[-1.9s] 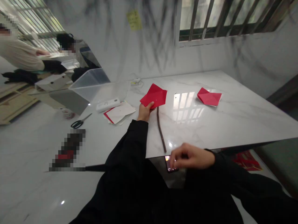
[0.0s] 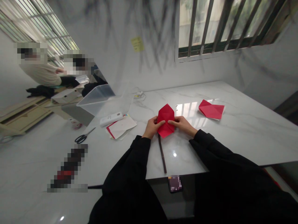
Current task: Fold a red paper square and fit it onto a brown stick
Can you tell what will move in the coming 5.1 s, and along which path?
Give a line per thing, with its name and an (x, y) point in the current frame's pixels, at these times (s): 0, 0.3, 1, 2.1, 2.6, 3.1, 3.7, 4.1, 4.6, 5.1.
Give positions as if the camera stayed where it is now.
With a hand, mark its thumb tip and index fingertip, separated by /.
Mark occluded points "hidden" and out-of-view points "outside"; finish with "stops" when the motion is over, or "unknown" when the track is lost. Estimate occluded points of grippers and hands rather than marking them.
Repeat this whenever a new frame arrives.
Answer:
folded red paper square: (166, 121) (170, 118) (171, 115) (169, 119) (168, 121) (165, 120) (163, 121) (161, 123) (160, 123) (156, 125)
left hand: (166, 121)/(165, 118) (164, 118)/(163, 112) (168, 121)/(166, 121) (168, 122)/(160, 110) (168, 123)/(160, 110) (164, 120)/(157, 111) (161, 120)/(158, 115) (160, 121)/(160, 121) (160, 122)/(159, 120) (156, 123)/(154, 121)
right hand: (168, 122)/(168, 124) (170, 118)/(170, 121) (169, 118)/(170, 120) (177, 108)/(172, 114) (171, 117)/(171, 115) (173, 112)/(170, 115) (167, 118)/(171, 123) (165, 120)/(170, 125) (165, 121)/(168, 126) (174, 111)/(175, 111)

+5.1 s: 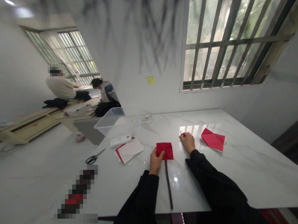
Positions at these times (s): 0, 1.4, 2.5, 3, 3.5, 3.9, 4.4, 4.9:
left hand: (165, 149)/(163, 146) (167, 150)/(166, 148) (172, 151)/(170, 147) (170, 150)/(168, 146) (171, 151)/(169, 147) (169, 150)/(170, 149) (172, 152)/(171, 148) (172, 151)/(170, 148)
right hand: (181, 135)/(181, 135) (180, 146)/(180, 145) (175, 150)/(174, 151) (175, 151)/(174, 151) (173, 152)/(172, 152) (172, 152)/(172, 153) (172, 152)/(172, 153) (172, 151)/(173, 150)

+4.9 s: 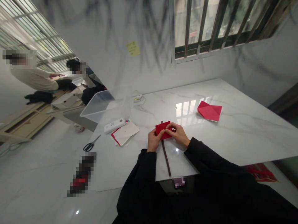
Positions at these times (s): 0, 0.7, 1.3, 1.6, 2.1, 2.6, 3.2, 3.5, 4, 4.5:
folded red paper square: (163, 130) (165, 130) (165, 131) (165, 132) (165, 132) (182, 116) (172, 129) stops
brown stick: (164, 150) (164, 150) (164, 150) (164, 150) (164, 150) (164, 150) (156, 144) (158, 148) stops
left hand: (165, 130)/(164, 127) (165, 129)/(164, 127) (165, 130)/(164, 128) (165, 130)/(165, 128) (165, 130)/(164, 129) (158, 129)/(156, 126) (163, 128)/(162, 123) (168, 129)/(170, 127) stops
right hand: (165, 130)/(166, 129) (166, 130)/(166, 126) (165, 130)/(166, 129) (166, 131)/(167, 129) (165, 132)/(164, 129) (183, 115)/(182, 114) (173, 127)/(173, 126) stops

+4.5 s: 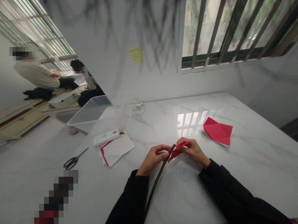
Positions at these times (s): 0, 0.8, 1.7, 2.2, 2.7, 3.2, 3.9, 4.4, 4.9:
folded red paper square: (177, 151) (176, 151) (182, 145) (183, 141) (167, 131) (168, 133) (169, 142) (168, 141) (174, 144)
brown stick: (157, 180) (157, 184) (163, 182) (160, 177) (155, 166) (156, 159) (159, 164) (157, 166) (161, 170)
small metal pin: hidden hidden hidden hidden (167, 130) (169, 132) (170, 140) (168, 142) (174, 144)
left hand: (171, 154)/(172, 150) (172, 156)/(174, 151) (136, 138)/(150, 138) (167, 152)/(167, 144) (162, 153)/(160, 145) (161, 156)/(160, 147) (161, 165)/(161, 154) (160, 167)/(161, 155) (164, 170)/(164, 158)
right hand: (177, 148)/(177, 148) (177, 150)/(174, 143) (183, 144)/(180, 137) (184, 141)/(182, 134) (189, 131)/(189, 126) (181, 140)/(182, 128) (181, 144)/(180, 134) (189, 181)/(188, 183) (188, 147)/(188, 136)

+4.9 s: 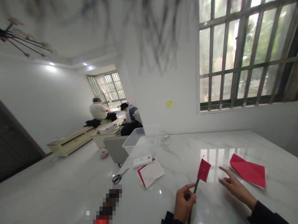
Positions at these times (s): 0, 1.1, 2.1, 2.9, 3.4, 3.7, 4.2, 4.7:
folded red paper square: (204, 170) (202, 169) (204, 169) (202, 168) (194, 157) (195, 159) (187, 169) (188, 175)
brown stick: (193, 197) (193, 196) (193, 199) (191, 199) (189, 195) (193, 197) (190, 204) (188, 207)
small metal pin: (204, 170) (202, 168) (203, 168) (202, 167) (194, 157) (195, 159) (186, 168) (188, 174)
left hand: (197, 196)/(196, 185) (195, 195)/(195, 185) (197, 197)/(196, 186) (196, 193)/(194, 183) (190, 183)/(190, 180) (193, 184)/(192, 182) (185, 171)/(184, 168) (184, 171)/(187, 169)

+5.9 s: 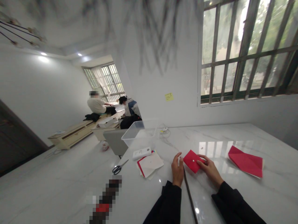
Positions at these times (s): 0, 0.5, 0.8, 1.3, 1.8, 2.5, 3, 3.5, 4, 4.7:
folded red paper square: (193, 161) (190, 165) (189, 166) (190, 166) (190, 166) (191, 167) (191, 167) (190, 166) (187, 162) (190, 166)
small metal pin: (194, 161) (190, 165) (192, 166) (190, 165) (190, 166) (191, 165) hidden hidden hidden (203, 148)
left hand: (182, 158)/(182, 153) (189, 164)/(186, 158) (190, 164)/(188, 162) (191, 164)/(189, 163) (191, 166)/(189, 163) (190, 164)/(191, 163) (191, 166)/(189, 162) (190, 166)/(188, 162) (187, 166)/(179, 154) (184, 160)/(183, 156)
right hand: (197, 160)/(197, 156) (194, 164)/(194, 158) (194, 165)/(194, 158) (193, 166)/(192, 164) (192, 166)/(192, 165) (192, 166)/(192, 165) (192, 167)/(191, 167) (193, 166)/(193, 167) (204, 155)/(203, 157) (196, 160)/(193, 157)

